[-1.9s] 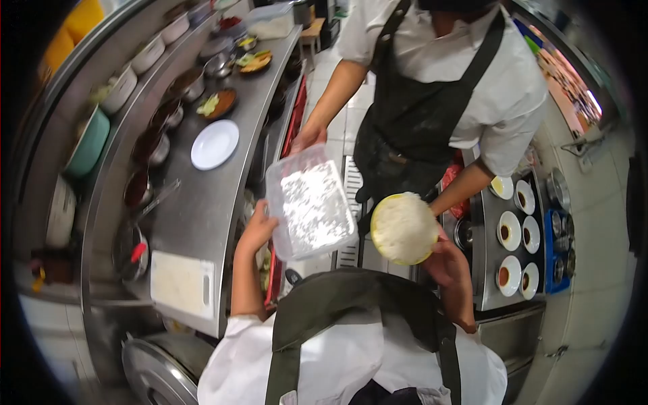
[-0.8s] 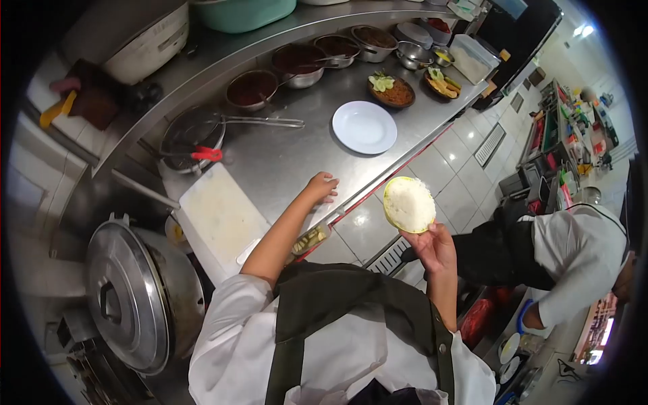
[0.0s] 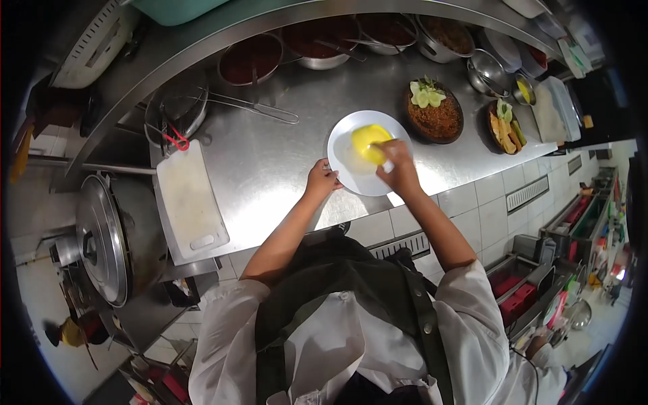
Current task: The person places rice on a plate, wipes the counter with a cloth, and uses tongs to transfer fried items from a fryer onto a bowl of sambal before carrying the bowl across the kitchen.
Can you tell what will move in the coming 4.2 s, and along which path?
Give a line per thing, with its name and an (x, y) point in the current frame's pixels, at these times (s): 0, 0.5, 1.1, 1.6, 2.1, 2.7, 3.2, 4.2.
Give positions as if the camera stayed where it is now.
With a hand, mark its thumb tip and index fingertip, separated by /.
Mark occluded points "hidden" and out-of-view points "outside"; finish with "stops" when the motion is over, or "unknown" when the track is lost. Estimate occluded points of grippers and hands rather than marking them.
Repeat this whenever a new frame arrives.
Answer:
small yellow bowl: (371, 143) (440, 172) (519, 92) stops
black ribbed tray: hidden hidden hidden hidden hidden (377, 203) (377, 203) (359, 153)
left hand: (336, 173)/(333, 163) (348, 179)/(345, 168) (357, 183)/(351, 179) (375, 231)/(378, 231) (384, 271)/(367, 269) (422, 299)/(420, 298) (360, 294)/(362, 288) (404, 258)/(396, 261)
right hand: (384, 168)/(377, 148) (474, 197)/(463, 192) (539, 105)/(537, 105) (535, 83)/(532, 82) (486, 114)/(486, 114) (432, 268)/(430, 267) (418, 270)/(414, 266) (372, 176)/(372, 177)

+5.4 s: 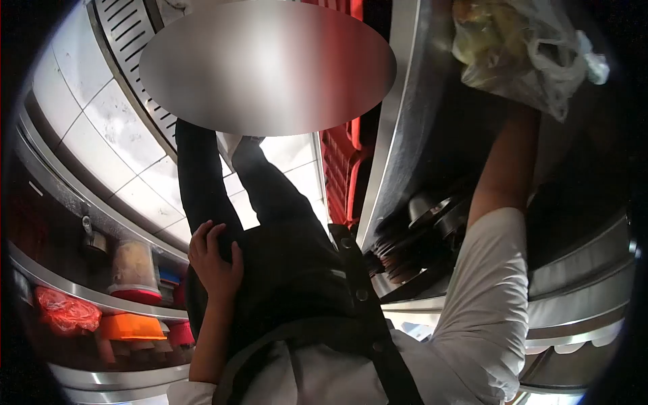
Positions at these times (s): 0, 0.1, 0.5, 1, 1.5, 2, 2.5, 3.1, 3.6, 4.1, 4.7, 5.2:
left hand: (233, 245)/(221, 228) (230, 245)/(218, 228) (246, 159)/(217, 117) unknown
right hand: (515, 75)/(516, 74) (516, 78)/(516, 75) (327, 204)/(340, 184) (311, 264)/(316, 235) (344, 319)/(351, 295) outside outside outside outside outside outside (252, 345)/(247, 336)

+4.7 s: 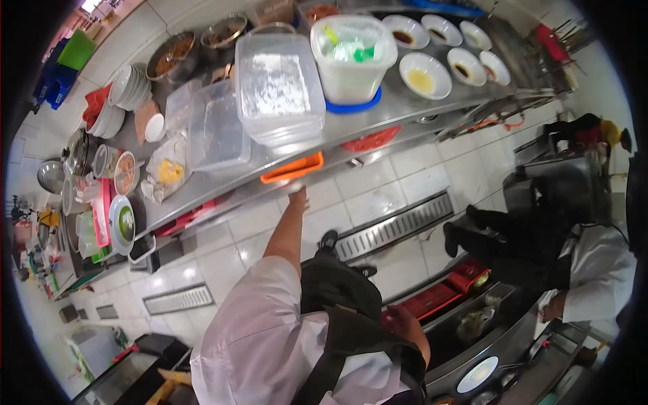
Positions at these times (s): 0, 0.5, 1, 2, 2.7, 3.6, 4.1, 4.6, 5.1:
orange plastic tub: (292, 168) (289, 156) (306, 180) (294, 158) stops
left hand: (308, 184)/(301, 187) (291, 168)/(298, 170) (317, 211)/(319, 206) outside (537, 375)/(537, 375) (566, 277)/(568, 280) (585, 258)/(583, 259) (608, 234)/(603, 233) (623, 194)/(623, 200)
right hand: (390, 318)/(391, 309) (369, 301)/(369, 297) (361, 306)/(362, 301) (393, 333)/(395, 326) (438, 320)/(436, 314) (519, 294)/(516, 292) (546, 281)/(544, 281) (569, 259)/(567, 258) (563, 232)/(559, 232)

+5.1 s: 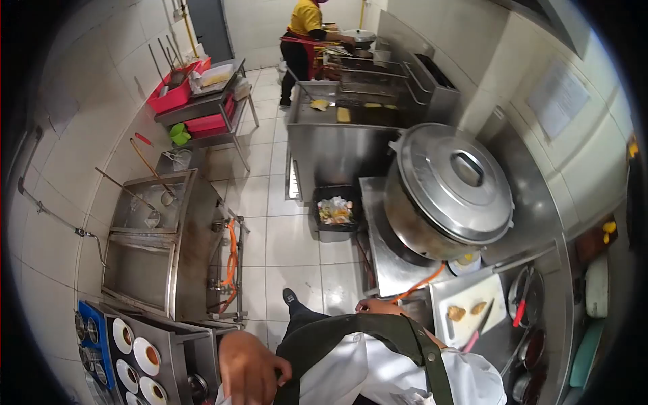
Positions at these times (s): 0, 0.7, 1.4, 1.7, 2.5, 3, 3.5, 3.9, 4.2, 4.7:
reddish-brown cloth: hidden (331, 75) (331, 75) (331, 75) (331, 75) (335, 72) (301, 63) (259, 56) (239, 80) (239, 131)
left hand: (221, 401)/outside (132, 173)/(129, 173) (209, 35)/(205, 37) (220, 23)/(218, 24) (292, 51)/(295, 52) (328, 68)/(331, 68) (293, 57)/(292, 61) (258, 48)/(256, 53) (243, 70)/(243, 77) (242, 118)/(243, 124)
right hand: (358, 314)/(358, 311) (274, 212)/(275, 213) (254, 83)/(253, 88) (260, 65)/(259, 69) (294, 38)/(292, 40) (301, 44)/(300, 46) (289, 47)/(290, 51) (254, 48)/(258, 50) (232, 72)/(233, 75) (233, 129)/(233, 129)

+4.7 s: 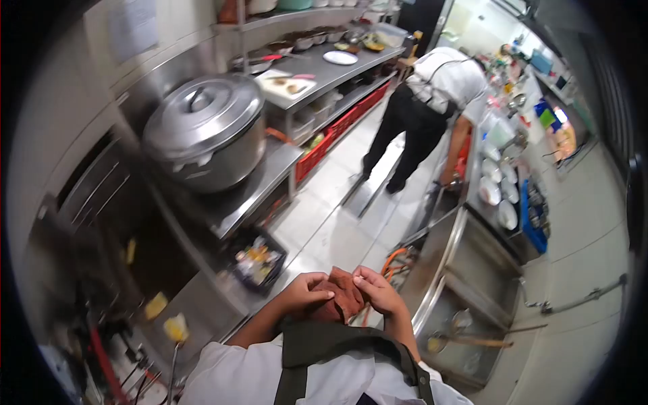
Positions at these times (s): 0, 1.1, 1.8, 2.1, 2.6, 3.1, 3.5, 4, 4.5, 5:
reddish-brown cloth: (339, 297) (351, 88) (303, 78) (330, 75) (305, 75) (303, 79) (327, 70) (320, 85) (314, 94) (368, 96)
left hand: (330, 297)/(333, 289) (319, 94)/(317, 98) (297, 99)/(299, 106) (295, 100)/(297, 106) (290, 103)/(291, 110) (290, 102)/(292, 109) (291, 101)/(292, 109) (291, 99)/(292, 107) (290, 101)/(291, 108) (320, 87)/(325, 91)
right hand: (357, 279)/(354, 283) (343, 64)/(340, 65) (292, 64)/(288, 60) (321, 62)/(319, 59) (300, 52)/(304, 49) (294, 65)/(288, 62) (323, 50)/(319, 52) (317, 65)/(314, 66) (327, 74)/(320, 71) (358, 75)/(357, 77)

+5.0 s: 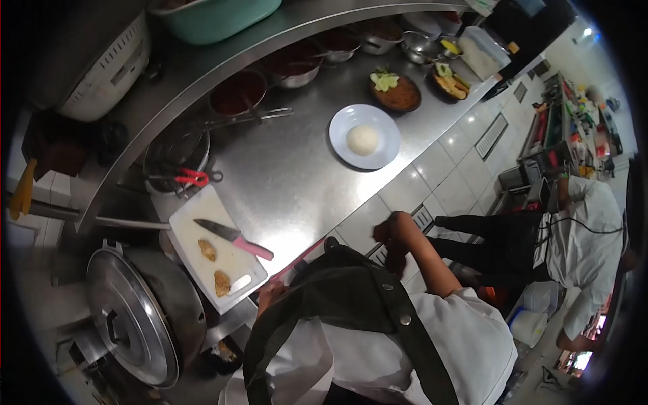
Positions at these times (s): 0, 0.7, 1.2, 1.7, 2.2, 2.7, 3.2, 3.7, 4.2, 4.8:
white plate: (364, 137) (360, 132) (348, 132) (348, 132) (348, 132) (348, 132) hidden hidden hidden hidden
mound of white rice: (362, 140) (356, 137) (344, 138) (344, 138) (344, 138) (344, 138) hidden hidden hidden hidden
reddish-brown cloth: (391, 243) (298, 207) (298, 207) (298, 207) (298, 207) (298, 207) hidden hidden hidden hidden
brown bowl of sambal with cucumber: (395, 92) (395, 92) (393, 90) (393, 88) (358, 196) (260, 387) (256, 392) (252, 384) outside outside
red-handled metal tongs: (184, 177) (184, 177) (184, 177) (184, 177) (184, 177) (183, 175) (272, 94) (275, 221) (148, 328) (146, 310)
left hand: (280, 280)/(287, 290) (343, 276)/(341, 282) (335, 290)/(338, 296) (344, 285)/(329, 295) (332, 340)/(318, 317) outside/(273, 403) outside/(267, 404) outside/(265, 397) outside outside
right hand: (383, 222)/(379, 223) (389, 136)/(387, 120) (422, 89)/(412, 94) (425, 86)/(406, 84) (408, 174)/(381, 178) (196, 240)/(188, 228) (273, 113)/(278, 114) (293, 289)/(286, 273) (157, 354)/(152, 350) (146, 337)/(147, 331)

